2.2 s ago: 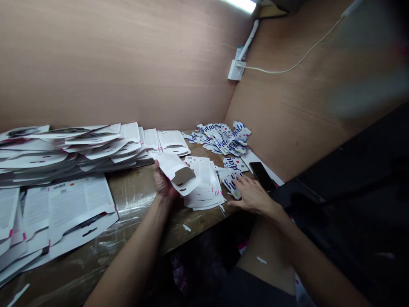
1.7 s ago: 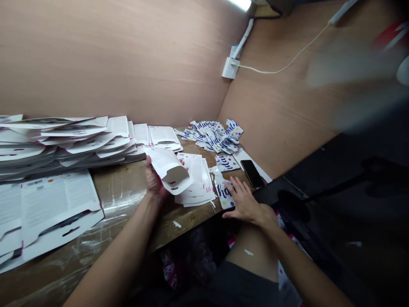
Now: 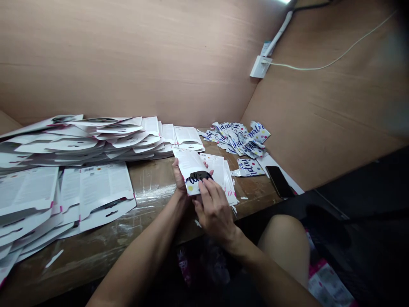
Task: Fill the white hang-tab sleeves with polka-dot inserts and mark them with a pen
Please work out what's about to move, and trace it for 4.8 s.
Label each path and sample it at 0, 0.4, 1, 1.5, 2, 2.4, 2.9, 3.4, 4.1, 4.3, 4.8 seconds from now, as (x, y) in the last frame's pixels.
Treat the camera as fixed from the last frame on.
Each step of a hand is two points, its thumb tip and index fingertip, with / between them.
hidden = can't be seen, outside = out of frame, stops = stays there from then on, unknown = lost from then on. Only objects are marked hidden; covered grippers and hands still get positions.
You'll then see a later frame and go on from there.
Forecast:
white hang-tab sleeve: (191, 168) (194, 128) (186, 133) (186, 133) (186, 133) (186, 133) (186, 133) (186, 133) hidden hidden hidden
white hang-tab sleeve: (216, 171) (216, 171) (214, 159) (204, 172) (197, 167) (200, 169) (203, 166) (195, 166) (179, 125) (170, 131) (170, 131)
white hang-tab sleeve: hidden hidden hidden hidden (231, 181) (231, 181) (231, 181) (231, 181) (231, 181) (231, 181) (215, 159)
polka-dot birthday insert: (250, 167) (250, 167) (250, 167) (250, 167) (245, 167) (251, 207) (213, 192) (204, 187) hidden hidden hidden
left hand: (179, 158)/(201, 157) (203, 165)/(205, 165) (201, 162)/(201, 167) (190, 162)/(216, 165) (184, 156)/(202, 155) (186, 155)/(204, 156) (197, 162)/(211, 168) (186, 160)/(206, 163) (213, 179)/(203, 168) (210, 179)/(203, 175) (193, 160)/(196, 160)
right hand: (194, 201)/(193, 182) (196, 146)/(195, 148) (223, 178)/(223, 172) (217, 185)/(213, 192) (242, 171)/(246, 161) (268, 218)/(257, 205) (223, 205)/(216, 192) (207, 199)/(197, 184) (183, 145)/(184, 142) (177, 153)/(177, 149) (215, 173)/(216, 167)

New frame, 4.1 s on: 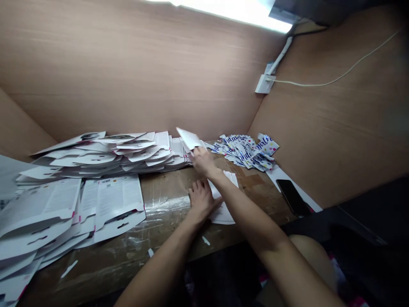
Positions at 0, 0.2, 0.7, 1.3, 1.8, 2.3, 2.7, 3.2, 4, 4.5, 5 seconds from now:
white hang-tab sleeve: (190, 140) (181, 146) stops
white hang-tab sleeve: (220, 210) (220, 210) (216, 174) (206, 183) (205, 181) (203, 181) (203, 182) (203, 181) (207, 182) (202, 181) (204, 176)
polka-dot birthday insert: hidden hidden hidden hidden (261, 157) (256, 162) (255, 161) (259, 149) (237, 173) (250, 177) (211, 204)
left hand: (223, 193)/(212, 181) (220, 193)/(213, 188) (203, 173)/(206, 174) (190, 172)/(220, 175) (195, 170)/(208, 167) (194, 169)/(208, 168) (193, 169)/(209, 168) (192, 169)/(208, 167) (197, 171)/(212, 169) (188, 170)/(208, 169) (195, 173)/(214, 174)
right hand: (193, 159)/(194, 155) (188, 166)/(188, 163) (225, 188)/(226, 181) (222, 196)/(219, 197) (252, 165)/(261, 154) (258, 167)/(260, 157) (262, 164)/(263, 161) (265, 152)/(264, 150) (246, 173)/(241, 173) (249, 185)/(253, 185) (213, 208)/(206, 195)

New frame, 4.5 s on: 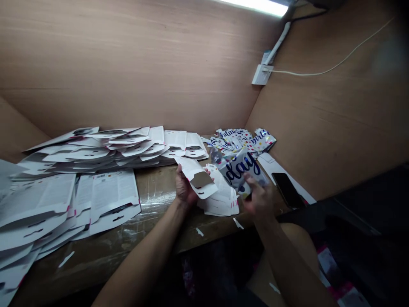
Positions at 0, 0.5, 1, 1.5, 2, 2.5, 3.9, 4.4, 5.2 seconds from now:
white hang-tab sleeve: (196, 176) (198, 171) (193, 133) (184, 139) (184, 139) (184, 139) (184, 139) (184, 139) hidden
white hang-tab sleeve: (219, 195) (219, 195) (219, 195) (206, 171) (205, 179) (203, 179) (198, 174) (196, 174) (181, 138)
polka-dot birthday insert: (240, 171) (202, 197) hidden hidden hidden hidden hidden hidden hidden
polka-dot birthday insert: (251, 176) (251, 176) (251, 176) (251, 176) (251, 176) (251, 176) (199, 196) (201, 192) hidden
left hand: (180, 164)/(201, 163) (188, 167)/(207, 168) (215, 183)/(204, 171) (196, 170)/(197, 176) (188, 167)/(211, 167) (187, 165)/(212, 168) (185, 168)/(207, 168) (181, 167)/(203, 166) (215, 191)/(202, 181)
right hand: (240, 178)/(243, 178) (205, 201)/(198, 189) (193, 151)/(194, 154) (216, 169)/(218, 163) (217, 195)/(210, 188) (218, 185)/(214, 193) (199, 206)/(191, 192) (190, 214)/(194, 192) (215, 170)/(220, 172)

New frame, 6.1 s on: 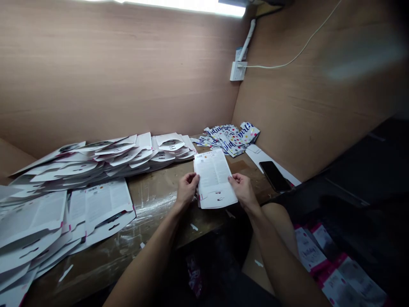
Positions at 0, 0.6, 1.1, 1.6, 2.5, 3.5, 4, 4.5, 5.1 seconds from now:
white hang-tab sleeve: (215, 178) (219, 172) (194, 181) (192, 179) (188, 177) (190, 177) (186, 175) (168, 141) (168, 141)
white hang-tab sleeve: hidden (198, 185) (207, 173) (207, 173) (207, 173) (207, 173) (207, 173) (207, 173) (198, 181)
polka-dot birthday insert: hidden hidden hidden hidden (225, 144) (207, 204) (196, 195) hidden hidden
left hand: (200, 175)/(199, 176) (197, 174)/(194, 174) (172, 172)/(204, 170) (176, 172)/(205, 170) (174, 168)/(193, 166) (174, 170)/(196, 167) (174, 173)/(195, 169) (175, 168)/(180, 172) (177, 168)/(185, 167)
right hand: (227, 177)/(227, 181) (230, 176)/(229, 174) (210, 194)/(208, 185) (206, 185)/(206, 189) (229, 152)/(228, 153) (222, 215)/(205, 200) (191, 215)/(191, 196) (172, 169)/(177, 154) (212, 201)/(204, 193)

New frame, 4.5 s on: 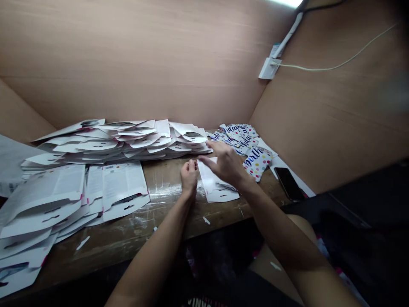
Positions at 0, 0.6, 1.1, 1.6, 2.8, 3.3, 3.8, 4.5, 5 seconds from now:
white hang-tab sleeve: (217, 182) (218, 176) (204, 175) (205, 174) (204, 169) (203, 170) (210, 136) (173, 131) (173, 131)
polka-dot birthday insert: (247, 186) (247, 186) (247, 186) (247, 186) (225, 186) (212, 187) hidden hidden hidden
polka-dot birthday insert: (257, 161) (257, 161) (257, 161) (257, 161) (257, 161) (257, 161) (257, 161) (259, 177) (251, 183)
left hand: (194, 159)/(197, 164) (200, 159)/(205, 160) (190, 159)/(214, 162) (192, 159)/(218, 161) (200, 163)/(217, 165) (194, 162)/(216, 165) (197, 161)/(213, 159) (191, 156)/(202, 159) (220, 165)/(215, 161)
right hand: (197, 160)/(201, 145) (233, 198)/(226, 189) (208, 205)/(216, 186) (223, 185)/(218, 187) (230, 193)/(225, 194) (207, 207)/(209, 186) (206, 155)/(204, 157) (265, 176)/(273, 170) (249, 166)/(249, 164)

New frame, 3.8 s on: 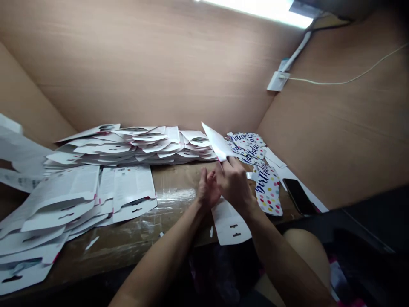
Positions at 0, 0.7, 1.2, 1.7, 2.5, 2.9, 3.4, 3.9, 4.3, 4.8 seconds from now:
white hang-tab sleeve: (217, 142) (181, 137) stops
white hang-tab sleeve: (229, 218) (229, 218) (229, 218) (229, 218) (229, 218) (229, 218) (255, 214) (261, 186) (253, 175) (245, 170)
polka-dot birthday insert: (268, 188) (266, 185) (258, 191) (266, 192) (262, 169) (259, 189) (252, 188) (251, 183) (266, 182) (244, 216)
left hand: (205, 167)/(220, 166) (199, 162)/(209, 165) (226, 172)/(222, 167) (247, 176)/(248, 161) (258, 169)/(254, 162) (249, 179)/(249, 179) (222, 231)/(231, 216) (220, 177)/(235, 181) (219, 167)/(233, 167) (212, 160)/(231, 159)
right hand: (213, 162)/(211, 163) (272, 184)/(281, 179) (256, 173)/(255, 172) (264, 174)/(260, 172) (266, 169)/(262, 164) (261, 175)/(254, 175) (252, 185)/(248, 182) (252, 179)/(247, 178) (262, 182)/(256, 180) (242, 224)/(236, 218)

